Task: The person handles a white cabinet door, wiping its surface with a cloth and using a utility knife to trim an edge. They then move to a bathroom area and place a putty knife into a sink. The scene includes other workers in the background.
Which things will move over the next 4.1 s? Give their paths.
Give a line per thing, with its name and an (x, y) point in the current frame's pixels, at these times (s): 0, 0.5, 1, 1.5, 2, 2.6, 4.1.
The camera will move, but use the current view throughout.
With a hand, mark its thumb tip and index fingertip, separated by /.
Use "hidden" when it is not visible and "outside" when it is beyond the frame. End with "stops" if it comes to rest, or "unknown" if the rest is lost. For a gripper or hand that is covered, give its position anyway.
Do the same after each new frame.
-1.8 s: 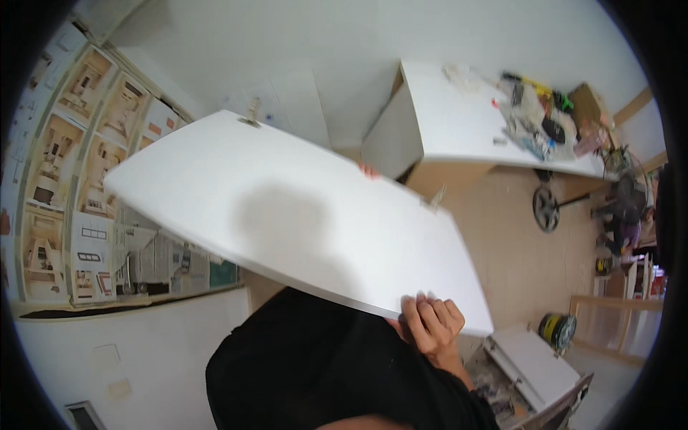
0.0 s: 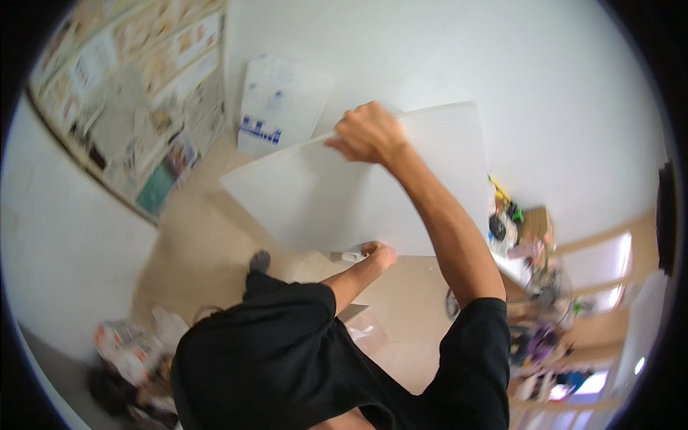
white cabinet door: (371, 188) (385, 195) (379, 215) (382, 215) (390, 204) (391, 202) (383, 200)
left hand: (379, 264)/(374, 257) (420, 270)/(412, 267) (368, 290)/(358, 281) (324, 244)/(327, 260) (339, 219)/(339, 230) (348, 208)/(338, 220) (339, 187)/(325, 203)
right hand: (332, 148)/(364, 142) (344, 142)/(374, 136) (408, 161)/(436, 173) (444, 210)/(449, 227) (442, 209)/(444, 224) (433, 211)/(431, 223) (430, 217)/(430, 219)

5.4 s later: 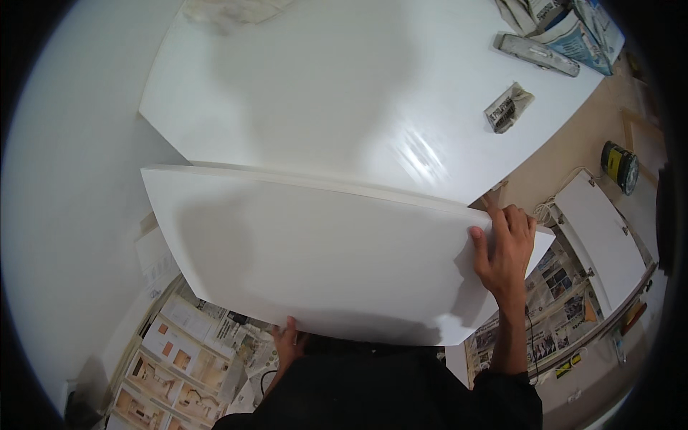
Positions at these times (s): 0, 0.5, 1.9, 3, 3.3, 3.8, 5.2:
white cabinet door: (333, 258) (334, 248) (341, 254) (312, 250) (310, 251) (309, 254) (323, 242)
gray metal utility knife: (536, 54) (536, 54) (536, 54) (380, 120) (356, 128) (352, 132) (388, 92)
small folded newspaper packet: (509, 107) (509, 107) (370, 160) (344, 181) (344, 184) (349, 185) (352, 187)
left hand: (287, 317)/(282, 318) (365, 237)/(340, 202) (359, 232)/(330, 183) (364, 237)/(334, 183) (364, 235)/(333, 185) (366, 232)/(335, 183) (363, 246)/(330, 194)
right hand: (474, 228)/(491, 212) (526, 196)/(538, 178) (405, 161)/(385, 143) (365, 81)/(376, 87) (346, 72)/(362, 98) (331, 85)/(345, 97) (359, 33)/(375, 47)

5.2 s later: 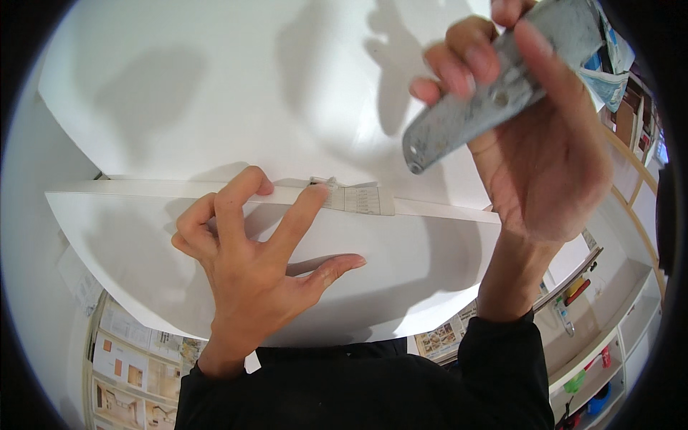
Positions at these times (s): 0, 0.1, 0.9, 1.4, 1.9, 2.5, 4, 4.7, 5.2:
white cabinet door: (301, 269) (299, 270) (275, 269) (285, 280) (274, 280) (275, 279) (312, 296) (322, 258) (318, 251)
gray metal utility knife: (503, 86) (460, 69) (444, 155) (440, 148) (431, 134) (441, 156) (423, 23) stops
small folded newspaper packet: (353, 197) (353, 195) (351, 193) (356, 186) (355, 181) (364, 177) (362, 94) (342, 68) outside
left hand: (350, 266)/(310, 202) (349, 259)/(310, 200) (339, 221)/(315, 192) (343, 223)/(315, 195) (339, 222)/(312, 197) (347, 222)/(316, 195) (332, 189)/(309, 159) (302, 130)/(291, 106) (254, 161)/(245, 132)
right hand: outside/(478, 7) outside/(478, 2) (538, 60)/(478, 129) (461, 32)/(468, 112) (444, 31)/(455, 117) (479, 36)/(489, 125) (359, 160)/(366, 117) (352, 116)/(348, 102) (428, 152)/(440, 137)

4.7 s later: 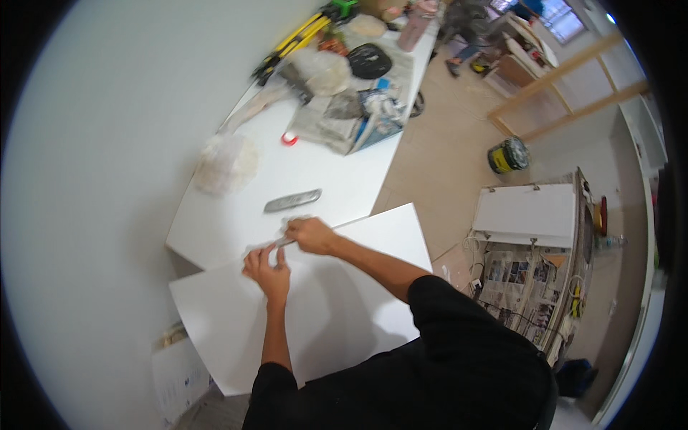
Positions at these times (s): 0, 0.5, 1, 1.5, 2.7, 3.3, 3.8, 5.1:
white cabinet door: (312, 301) (308, 298) (306, 303) (304, 296) (309, 273) (328, 273) (325, 275) (314, 281)
small folded newspaper packet: (288, 228) (271, 165) stops
left hand: (280, 251)/(272, 244) (268, 265)/(262, 255) (267, 379)/(274, 368) (252, 359)/(258, 349) (260, 339)/(264, 332) (243, 353)/(248, 338) (261, 347)/(249, 358) (281, 350)/(277, 350)
right hand: (293, 240)/(289, 236) (324, 236)/(326, 229) (342, 216)/(358, 204) (378, 193)/(385, 182) (398, 196)/(401, 194) (394, 196)/(392, 198) (402, 196)/(400, 198) (391, 216)/(385, 216)

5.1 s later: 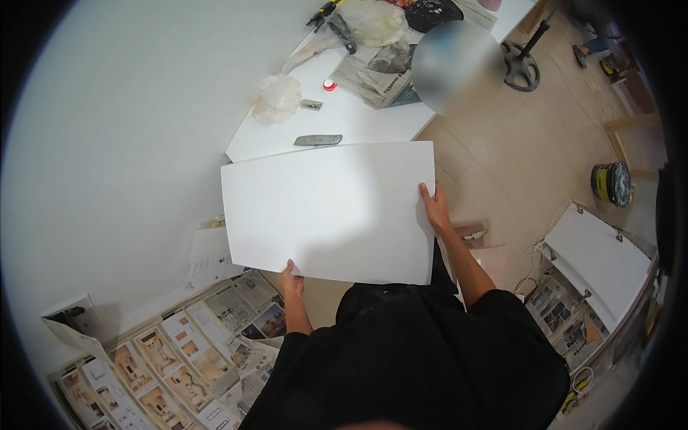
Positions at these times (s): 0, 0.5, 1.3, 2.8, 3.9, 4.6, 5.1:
white cabinet door: (331, 212) (328, 199) (321, 203) (288, 210) (308, 204) (242, 295) (283, 317)
left hand: (288, 257)/(289, 256) (290, 246)/(273, 249) (295, 243)/(302, 237) (436, 268)/(438, 249) (458, 234)/(468, 223) (361, 344)/(362, 332) (214, 316)/(224, 309)
right hand: (421, 181)/(423, 179) (447, 149)/(449, 148) (411, 132)/(417, 121) (226, 211)/(221, 195) (227, 212)/(228, 187) (117, 279)/(108, 235) (461, 206)/(517, 171)

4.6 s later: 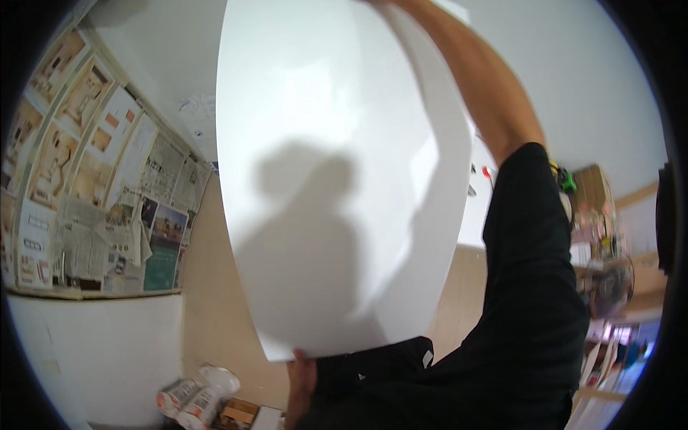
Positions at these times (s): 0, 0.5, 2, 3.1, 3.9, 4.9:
white cabinet door: (339, 172) (357, 243) (377, 213) (383, 209) (398, 232) (383, 223)
left hand: (290, 348)/(291, 335) (214, 144)/(220, 155) (344, 115)/(328, 115) (391, 183)/(403, 161) (400, 190)/(413, 171) (348, 149)/(358, 133)
right hand: outside (586, 263)/(574, 282) (468, 291)/(450, 315) (459, 284)/(469, 304) (360, 296)/(354, 293) (349, 299)/(347, 296)

